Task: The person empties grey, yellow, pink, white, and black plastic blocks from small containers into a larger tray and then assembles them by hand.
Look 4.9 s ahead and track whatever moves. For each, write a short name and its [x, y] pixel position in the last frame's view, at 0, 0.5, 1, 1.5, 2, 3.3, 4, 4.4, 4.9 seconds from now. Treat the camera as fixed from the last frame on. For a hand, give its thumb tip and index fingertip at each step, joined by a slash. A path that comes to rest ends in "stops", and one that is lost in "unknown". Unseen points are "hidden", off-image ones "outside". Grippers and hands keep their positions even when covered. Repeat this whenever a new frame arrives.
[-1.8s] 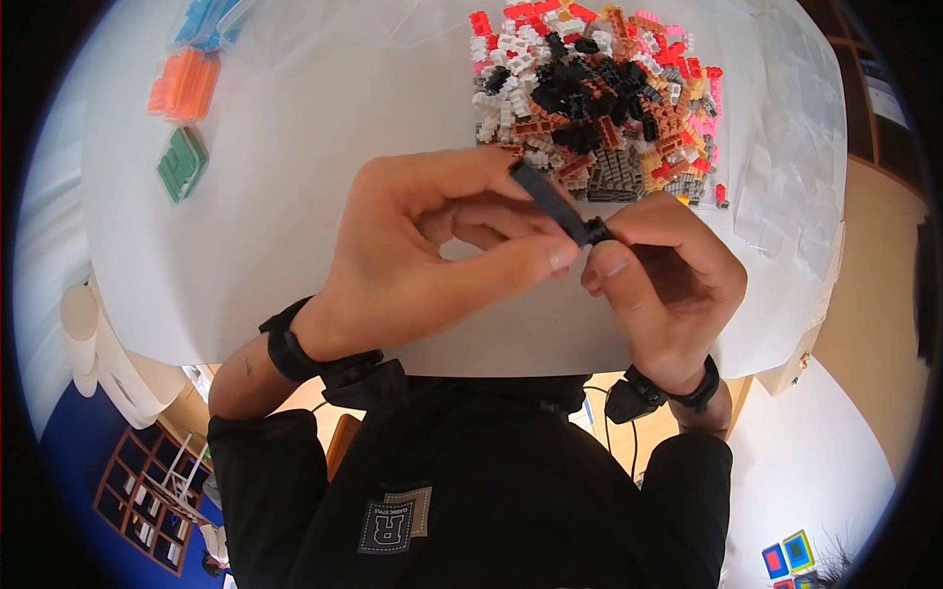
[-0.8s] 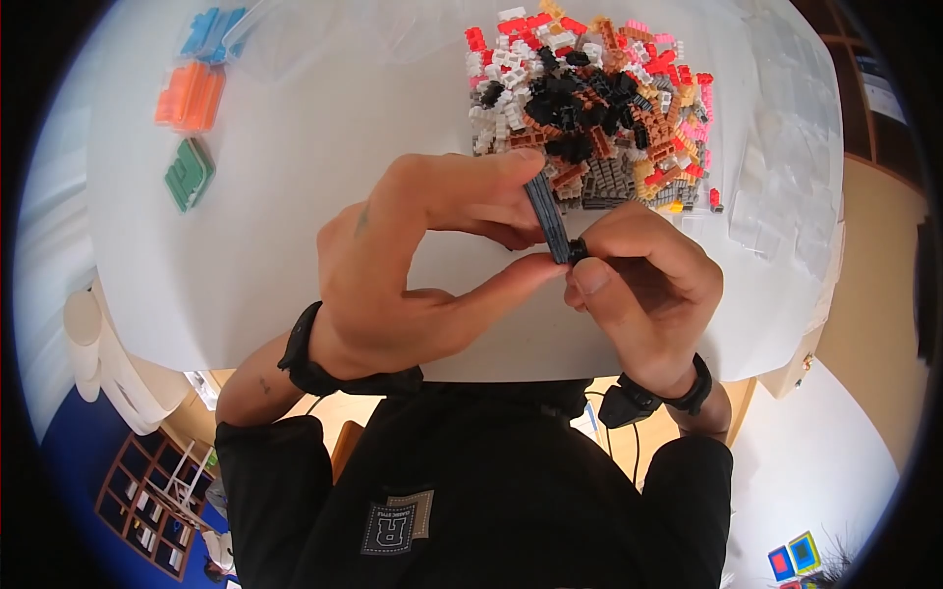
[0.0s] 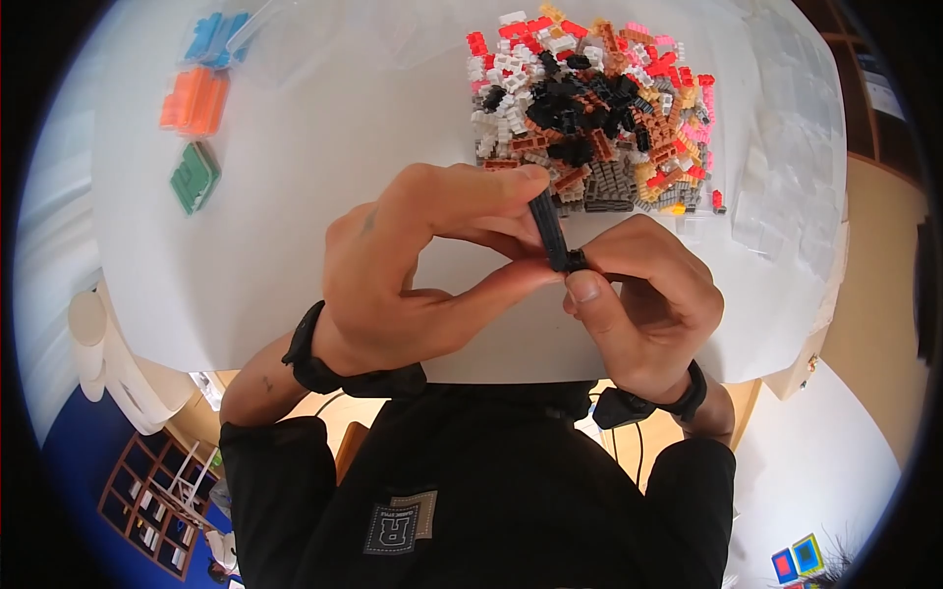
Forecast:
long black block assembly: [548, 230] [546, 235] [557, 273] [551, 289] [552, 268] [522, 296] [516, 288] [512, 283] [520, 269]
small black block: [576, 259] [574, 264] [596, 286] [579, 284] [587, 267] [571, 280] [569, 278] [564, 274] [570, 266]
left hand: [529, 268]/[530, 175] [524, 270]/[523, 178] [549, 290]/[539, 263] [519, 299]/[553, 252] [525, 294]/[581, 231] [538, 280]/[552, 262] [524, 289]/[536, 262] [519, 284]/[531, 254] [525, 282]/[546, 238]
right hand: [565, 276]/[578, 263] [561, 283]/[575, 267] [572, 295]/[603, 265] [565, 299]/[586, 265] [581, 278]/[602, 250] [569, 287]/[585, 264] [567, 287]/[582, 264] [562, 284]/[580, 262] [566, 280]/[585, 252]

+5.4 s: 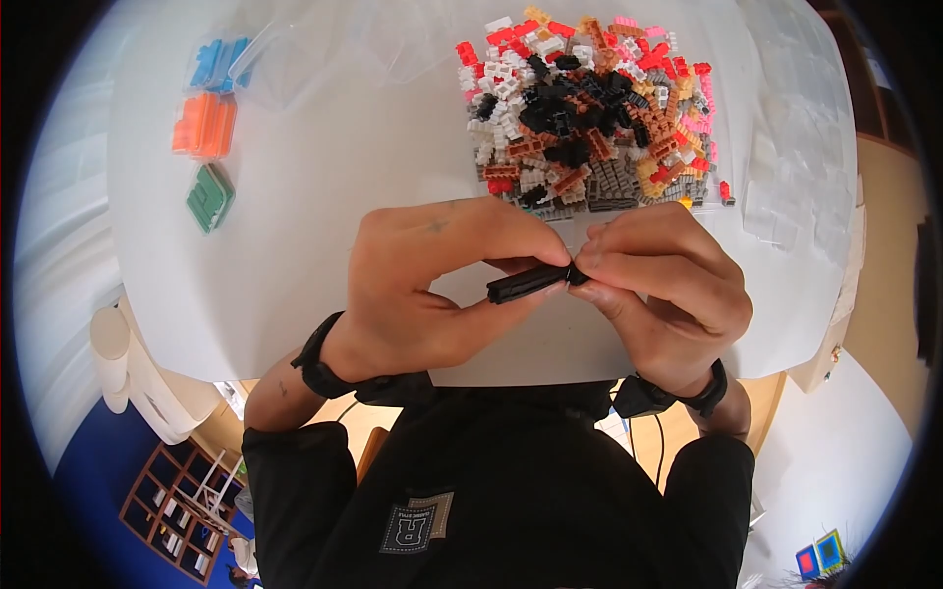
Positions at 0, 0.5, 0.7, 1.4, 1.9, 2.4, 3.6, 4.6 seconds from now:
long black block assembly: [526, 283] [528, 287] [525, 293] [531, 281] [530, 272] [528, 262] [533, 245] [540, 224]
left hand: [528, 284]/[546, 250] [544, 277]/[557, 259] [544, 281]/[549, 258] [538, 288]/[551, 255] [537, 282]/[549, 249] [532, 272]/[550, 241] [545, 291]/[547, 269] [535, 255]/[542, 238]
right hand: [574, 285]/[589, 263] [573, 288]/[583, 266] [573, 289]/[585, 269] [575, 286]/[589, 262] [576, 277]/[591, 254] [576, 275]/[591, 246] [578, 290]/[574, 267] [578, 266]/[580, 243]

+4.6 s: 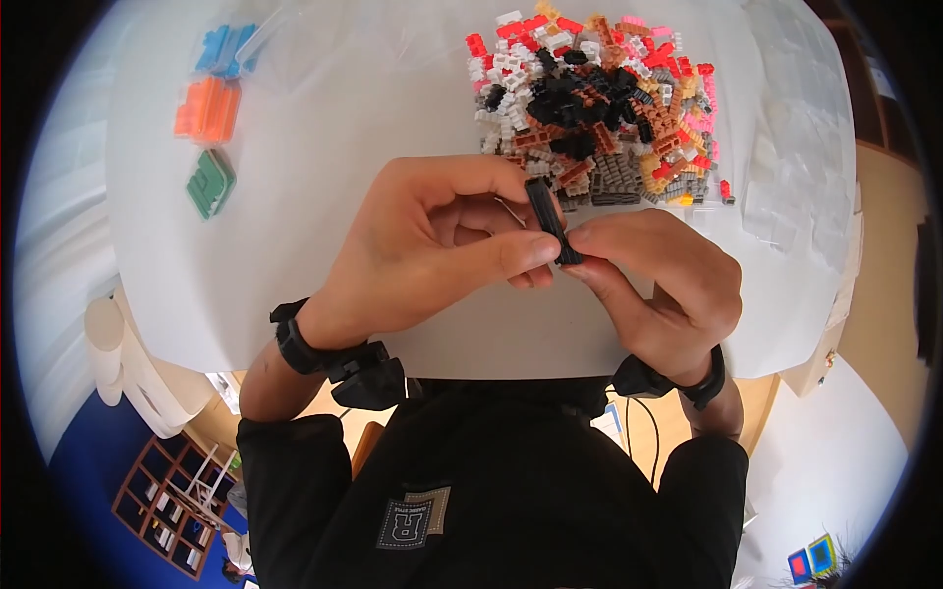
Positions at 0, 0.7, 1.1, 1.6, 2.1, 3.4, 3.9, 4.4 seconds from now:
long black block assembly: [547, 215] [527, 231] [521, 236] [526, 225] [518, 208] [543, 233] [541, 237] [530, 240]
small black block: [570, 255] [571, 243] [567, 248] [585, 233] hidden [641, 218] stops
black block separator tool: [589, 240] [589, 240] [589, 240] [589, 240] [589, 240] [638, 260] [603, 250] [597, 250]
left hand: [541, 246]/[548, 230] [544, 261]/[556, 209] [545, 262]/[549, 223] [544, 243]/[557, 213] [541, 222]/[546, 193] [549, 254]/[561, 213] [546, 255]/[558, 213] [530, 252]/[547, 225]
right hand: [583, 259]/[586, 235] [579, 255]/[587, 226] [571, 264]/[582, 234] [591, 257]/[590, 218] [634, 204]/[668, 126] [647, 268]/[651, 242] [597, 255]/[600, 230] [594, 255]/[596, 229]

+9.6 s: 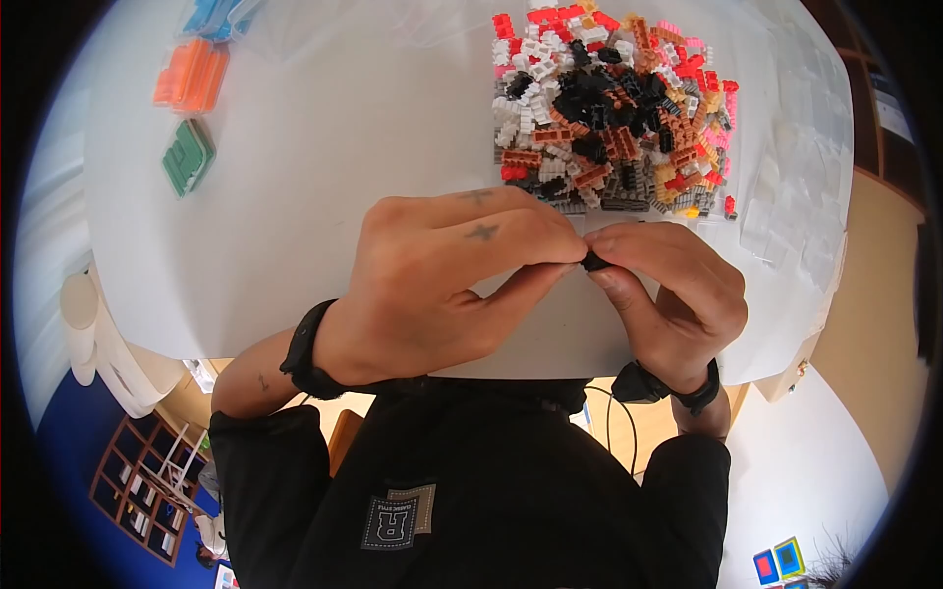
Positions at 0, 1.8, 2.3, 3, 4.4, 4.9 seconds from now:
long black block assembly: hidden [552, 265] [553, 265] [553, 236] [552, 242] [541, 238]
black block separator tool: [595, 262] hidden [609, 264] [616, 252] [653, 294] [691, 289]
small black block: hidden hidden hidden hidden [594, 266] [639, 227]
left hand: [547, 261]/[567, 247] [553, 274]/[565, 250] [551, 270]/[566, 248] [557, 262]/[575, 224] [575, 259]/[573, 244] [557, 251]/[555, 236]

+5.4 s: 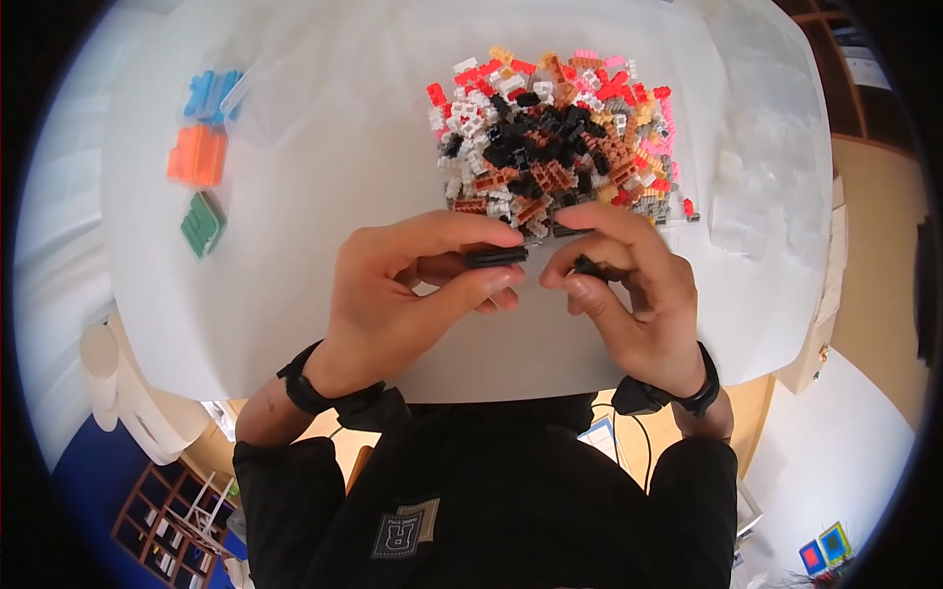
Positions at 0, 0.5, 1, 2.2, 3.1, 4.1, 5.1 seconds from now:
long black block assembly: [497, 256] [499, 269] [506, 282] [509, 284] [511, 287] hidden [513, 287]
black block separator tool: [595, 269] [576, 272] [566, 284] [558, 293] stops
left hand: [500, 275]/[506, 243] [498, 291]/[505, 257] [497, 297]/[505, 265] [506, 310]/[517, 270] [505, 306]/[520, 273] unknown
right hand: [569, 282]/[565, 229] [552, 292]/[557, 255] [550, 293]/[562, 267] [548, 300]/[551, 274] stops

